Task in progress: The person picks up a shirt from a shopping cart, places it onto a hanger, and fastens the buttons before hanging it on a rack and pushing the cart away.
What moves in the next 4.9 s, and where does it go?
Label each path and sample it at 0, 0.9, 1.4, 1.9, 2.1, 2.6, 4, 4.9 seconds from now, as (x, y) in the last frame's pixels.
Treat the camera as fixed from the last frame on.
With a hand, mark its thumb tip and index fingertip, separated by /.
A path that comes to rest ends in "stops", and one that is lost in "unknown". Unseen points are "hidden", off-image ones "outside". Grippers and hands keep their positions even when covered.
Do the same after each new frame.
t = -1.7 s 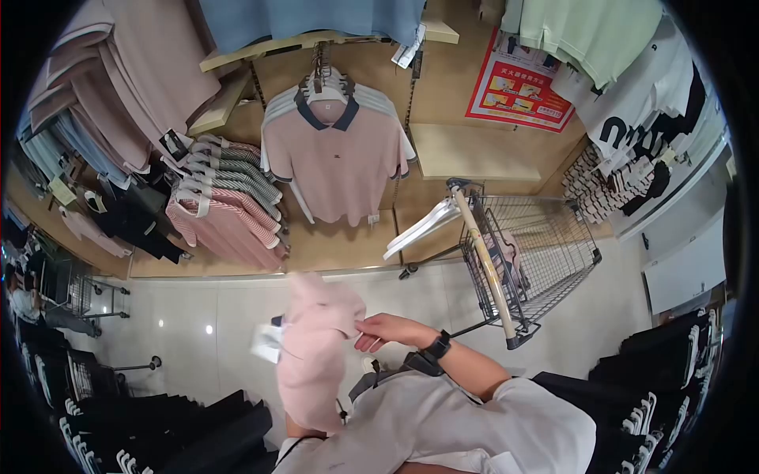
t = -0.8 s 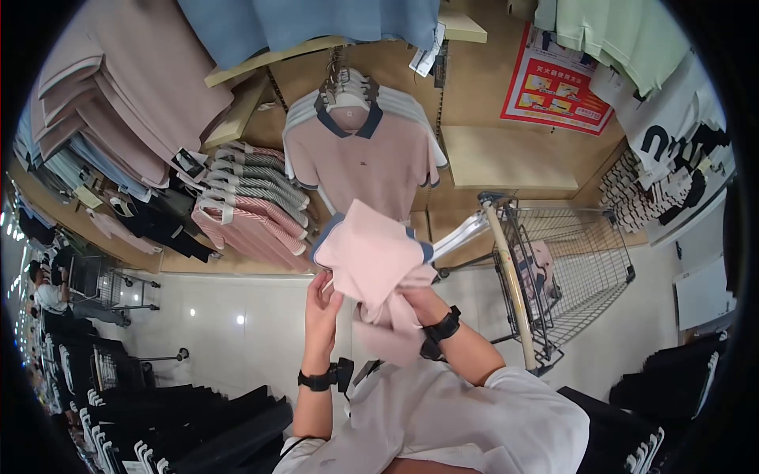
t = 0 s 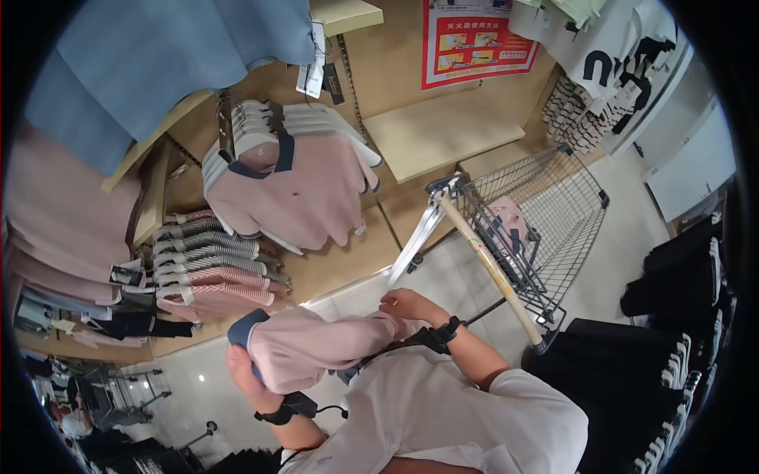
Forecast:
pink polo shirt with navy collar: (306, 344) (282, 277) (311, 298) (327, 310) (330, 314) (334, 323) (292, 320) (302, 328)
white clothes hanger: (416, 244) (416, 244) (416, 244) (416, 244) (415, 243) (434, 252) (419, 297) (341, 298)
left hand: (225, 351)/(251, 322) (277, 298)/(270, 278) (293, 300)/(292, 291) (280, 298)/(285, 293) (293, 307)/(297, 299) (299, 321)/(302, 313) (373, 320)/(356, 300) (305, 335)/(281, 321)
right hand: (381, 308)/(383, 302) (276, 281)/(273, 262) (302, 274)/(298, 249) (373, 295)/(375, 278) (414, 241)/(430, 235) (430, 242)/(437, 237) (390, 314)/(388, 284) (363, 313)/(364, 270)

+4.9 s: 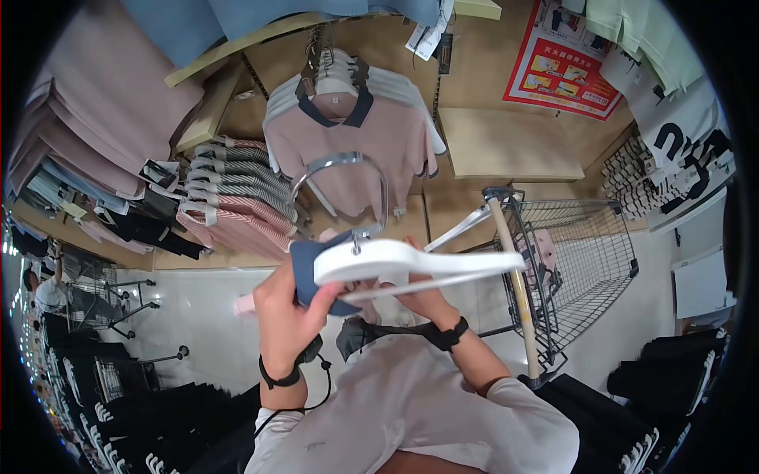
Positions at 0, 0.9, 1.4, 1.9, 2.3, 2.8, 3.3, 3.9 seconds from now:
pink polo shirt with navy collar: (326, 278) (360, 288) (356, 277) (311, 216) (311, 183) (324, 167) (347, 182) (336, 186)
white clothes hanger: (385, 258) (311, 263) (331, 248) (315, 155) (321, 138) (337, 137) stops
left hand: (338, 283)/(318, 260) (264, 283)/(247, 292) (302, 269)/(280, 266) (287, 165)/(270, 169) (298, 148)/(284, 150) (297, 156)/(289, 150) (275, 177)/(261, 172) (331, 204)/(332, 205)
right hand: (386, 287)/(403, 246) (450, 222)/(454, 221) (409, 239)/(423, 207) (372, 183)/(388, 172) (366, 159)/(380, 152) (389, 167)/(423, 162) (362, 186)/(364, 188) (338, 205)/(342, 204)

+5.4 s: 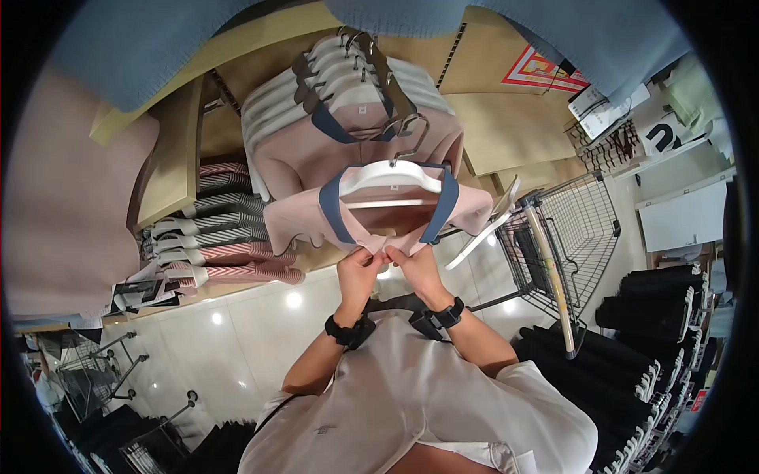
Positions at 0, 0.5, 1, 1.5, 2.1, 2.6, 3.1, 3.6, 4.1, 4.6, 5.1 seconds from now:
pink polo shirt with navy collar: (379, 225) (383, 226) (384, 226) (384, 229) (382, 224) (381, 222) (380, 223) (379, 219) (387, 221) (391, 212) (386, 211)
left hand: (380, 250)/(381, 251) (378, 254)/(374, 252) (379, 240)/(376, 238) (373, 248)/(375, 244) (382, 252)/(382, 245) (384, 251)/(383, 238) (382, 253)/(382, 246) (384, 240)/(357, 232) (376, 212)/(373, 213) (396, 222)/(395, 217) (392, 221)/(394, 219)
right hand: (389, 247)/(389, 247) (404, 249)/(402, 255) (401, 261)/(398, 263) (402, 259)/(397, 260) (396, 250)/(391, 255) (398, 255)/(392, 251) (393, 256)/(391, 254) (412, 242)/(407, 250) (425, 238)/(428, 239) (412, 226)/(412, 227) (409, 225)/(411, 223)

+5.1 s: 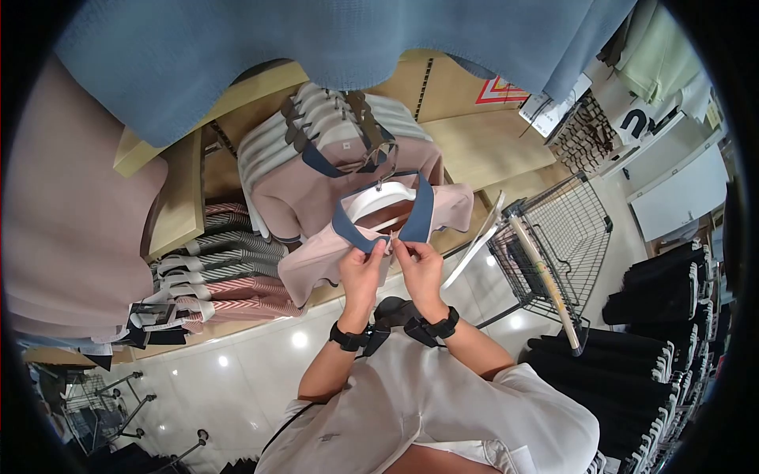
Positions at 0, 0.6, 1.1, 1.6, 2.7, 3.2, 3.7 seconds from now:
pink polo shirt with navy collar: (377, 237) (376, 240) (358, 245) (349, 222) (359, 207) stops
white clothes hanger: (379, 196) (379, 196) (370, 199) (367, 137) (354, 152) stops
left hand: (381, 241)/(383, 240) (379, 245)/(381, 245) (371, 251)/(368, 246) (340, 249)/(341, 246) (354, 82)/(346, 92) (355, 76)/(344, 87) (286, 76)/(286, 92)
right hand: (397, 244)/(399, 243) (391, 244)/(393, 241) (405, 220)/(418, 173) (403, 148)/(408, 128) (544, 243)/(546, 245) (544, 238)/(541, 247) (546, 239)/(542, 251)

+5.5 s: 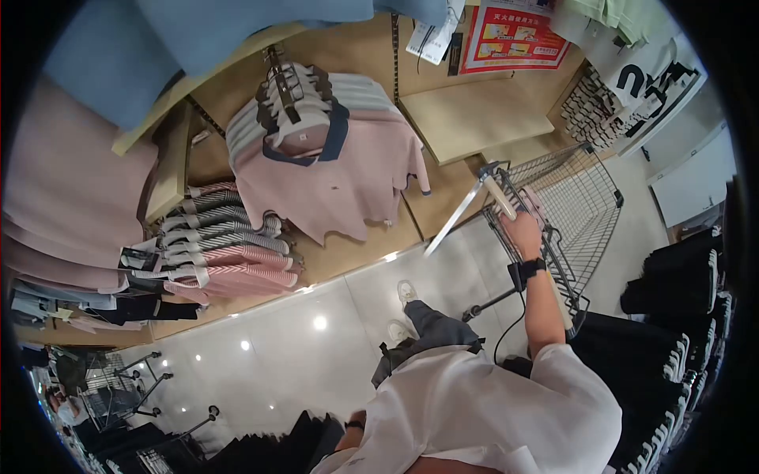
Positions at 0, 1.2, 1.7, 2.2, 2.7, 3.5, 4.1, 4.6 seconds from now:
metal shopping cart: (560, 219) (616, 233) (616, 231) (616, 223) (609, 213) (576, 207) (560, 215) (579, 203)
left hand: (363, 399)/(367, 400) (410, 365)/(410, 364) (453, 366)/(448, 365) (549, 292)/(534, 285) (563, 279)/(543, 273) (557, 284)/(546, 272) stops
right hand: (503, 216)/(515, 221) (514, 224)/(514, 224) (515, 225)/(513, 231) (512, 222)/(511, 221) (582, 188)/(573, 193) (541, 232)/(538, 235) (532, 230)/(529, 232) (551, 214)/(550, 213)

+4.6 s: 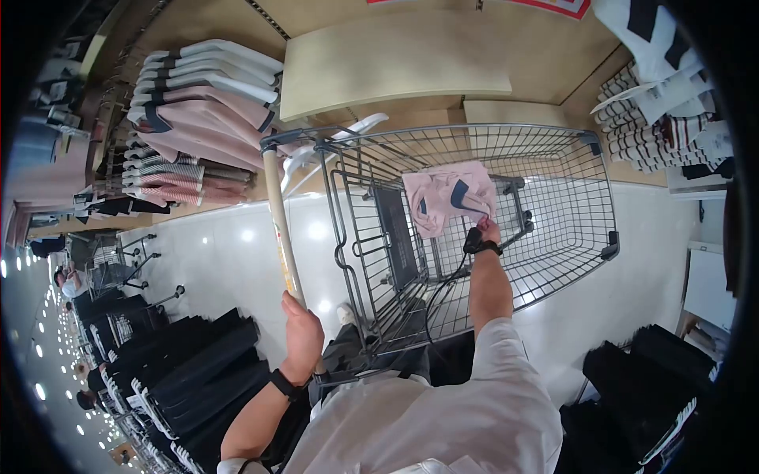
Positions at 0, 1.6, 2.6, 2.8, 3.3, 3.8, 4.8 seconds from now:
metal shopping cart: (451, 225) (451, 218) (430, 228) (408, 260) (171, 405) (103, 426) (103, 426)
pink polo shirt with navy collar: (451, 197) (453, 197) (452, 200) (462, 205) hidden (120, 369) (143, 345)
left hand: (308, 315)/(284, 293) (311, 315)/(288, 292) (314, 317)/(287, 292) (317, 320)/(290, 292) (307, 354)/(244, 298) (201, 373)/(169, 334) (170, 345)/(151, 327)
right hand: (487, 215)/(486, 212) (467, 229)/(467, 232) (485, 229)/(487, 228) (511, 219)/(508, 216) unknown

